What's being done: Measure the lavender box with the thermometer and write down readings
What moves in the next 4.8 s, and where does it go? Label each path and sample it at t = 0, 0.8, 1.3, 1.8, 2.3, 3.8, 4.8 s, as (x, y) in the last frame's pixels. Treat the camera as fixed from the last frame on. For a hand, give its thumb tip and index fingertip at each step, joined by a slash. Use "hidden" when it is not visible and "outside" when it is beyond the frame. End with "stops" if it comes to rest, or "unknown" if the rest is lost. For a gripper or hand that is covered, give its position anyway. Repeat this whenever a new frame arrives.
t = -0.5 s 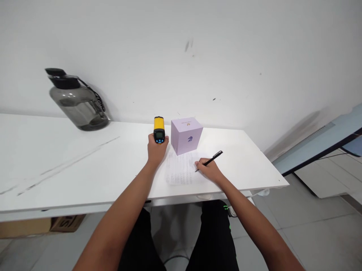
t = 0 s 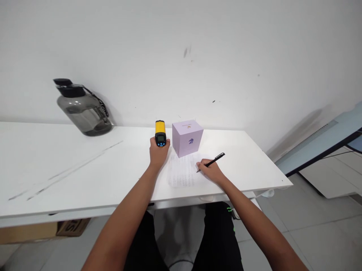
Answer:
yellow infrared thermometer: (161, 133) (159, 133) (147, 136) (199, 141) (219, 131) (190, 146) (194, 142)
lavender box: (187, 138) (187, 138) (187, 138) (187, 138) (191, 138) (176, 137) (177, 137)
black pen: (211, 163) (218, 166) (206, 152) (208, 149) (211, 144) stops
left hand: (168, 141)/(160, 139) (168, 140)/(159, 140) (162, 141)/(151, 138) (206, 157)/(197, 144) (192, 153)/(183, 131) (174, 141)/(169, 140) (174, 140)/(169, 139)
right hand: (197, 163)/(203, 171) (202, 157)/(200, 160) (211, 155)/(213, 147) (206, 150)/(206, 138) (204, 136)/(207, 133) (183, 155)/(187, 150) (186, 151)/(193, 149)

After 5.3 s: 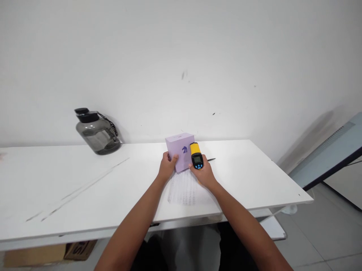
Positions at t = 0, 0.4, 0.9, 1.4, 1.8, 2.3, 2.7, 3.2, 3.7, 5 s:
yellow infrared thermometer: (196, 155) (195, 156) (195, 156) (194, 157) (194, 157) (193, 158) (189, 161) (186, 159) (196, 149) (180, 155)
lavender box: (180, 151) (180, 151) (181, 151) (180, 152) (180, 152) (179, 149) (176, 146) (168, 144) stops
black pen: (209, 160) (209, 160) (209, 160) (209, 160) (209, 160) (209, 160) (209, 160) (209, 160) (209, 160) (201, 156)
left hand: (177, 154)/(172, 153) (177, 154)/(172, 153) (177, 154)/(172, 153) (177, 154)/(173, 153) (177, 154)/(173, 153) (180, 156)/(170, 151) (180, 156)/(167, 150) (175, 153)/(159, 149) (183, 162)/(180, 161) (190, 166)/(184, 162)
right hand: (189, 164)/(196, 162) (189, 165)/(196, 162) (188, 166)/(195, 163) (188, 166)/(195, 163) (188, 166)/(195, 163) (187, 168)/(194, 161) (186, 174)/(193, 160) (190, 170)/(190, 158) (190, 163)/(197, 149) (207, 157)/(202, 158)

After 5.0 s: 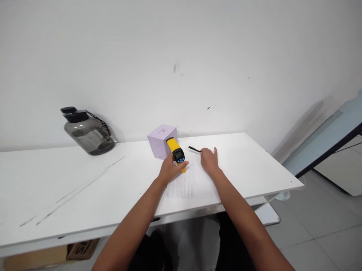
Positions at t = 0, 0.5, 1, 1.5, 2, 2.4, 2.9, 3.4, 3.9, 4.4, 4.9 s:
black pen: (196, 151) (213, 181) (206, 180) (205, 178) (204, 178) (205, 179) (204, 179) (204, 178) (205, 177) (203, 179) (198, 159)
right hand: (203, 152)/(198, 153) (202, 170)/(199, 176) (195, 177)/(198, 186) (195, 178)/(198, 186) (195, 178)/(199, 186) (195, 176)/(198, 185) (195, 177)/(200, 185) (196, 177)/(202, 185) (196, 168)/(198, 177) (195, 168)/(197, 174) (199, 153)/(199, 152)

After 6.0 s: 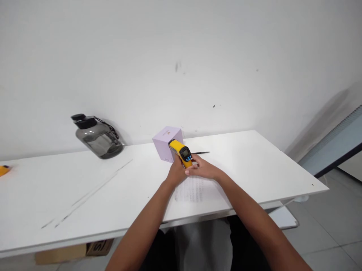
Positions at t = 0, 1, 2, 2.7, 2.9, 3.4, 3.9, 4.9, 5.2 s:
yellow infrared thermometer: (182, 151) (195, 151) (193, 152) (196, 149) (194, 150) (197, 150) (186, 158) (188, 164) (191, 163)
lavender box: (167, 143) (172, 145) (176, 146) (174, 145) (169, 144) stops
right hand: (186, 172)/(183, 158) (189, 160)/(192, 152) (189, 161)/(194, 145) (192, 160)/(199, 144) (191, 161)/(198, 145) (192, 158)/(201, 143) (189, 164)/(184, 152) (193, 167)/(187, 159) (205, 154)/(202, 149)

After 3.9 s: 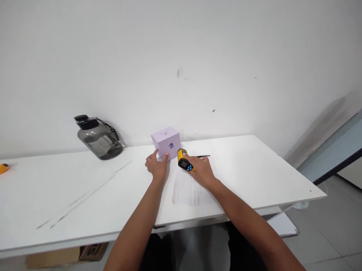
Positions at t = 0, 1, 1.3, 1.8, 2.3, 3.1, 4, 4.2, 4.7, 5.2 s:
yellow infrared thermometer: (185, 161) (187, 166) (189, 166) (191, 165) stops
black pen: (200, 156) (200, 156) (198, 157) (196, 156) (204, 197) (190, 200) (183, 201) stops
left hand: (165, 153)/(155, 150) (190, 174)/(187, 158) (189, 174)/(187, 158) (189, 171)/(189, 159) (190, 167)/(188, 154) (190, 165)/(191, 160) (189, 166)/(191, 159) stops
right hand: (188, 167)/(183, 155) (191, 170)/(185, 162) (204, 157)/(201, 152) (204, 156)/(202, 156) (213, 167)/(211, 174) (200, 183)/(203, 194) (199, 184)/(203, 194) (200, 183)/(203, 194) (200, 182)/(204, 193) (199, 180)/(203, 190)

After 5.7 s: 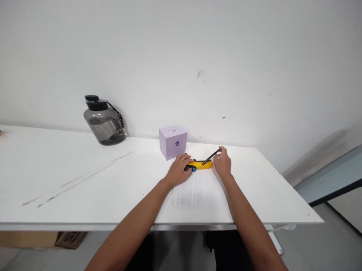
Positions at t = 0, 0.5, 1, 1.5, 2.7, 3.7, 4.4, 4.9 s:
yellow infrared thermometer: (196, 165) (196, 165) (194, 162) (193, 163) (197, 154) (198, 155) (199, 155) (208, 149)
lavender box: (173, 142) (173, 142) (173, 142) (173, 142) (175, 145) (180, 146) stops
black pen: (212, 157) (215, 150) (216, 154) stops
left hand: (188, 167)/(193, 160) (189, 166)/(192, 160) (188, 166)/(193, 161) (189, 166)/(192, 160) (181, 154)/(167, 148) (183, 153)/(172, 148) stops
right hand: (216, 151)/(216, 145) (215, 155)/(215, 149) (205, 155)/(202, 154) (198, 167)/(193, 158) (190, 165)/(191, 162) (189, 165)/(191, 160) (191, 165)/(192, 162) (200, 157)/(204, 152)

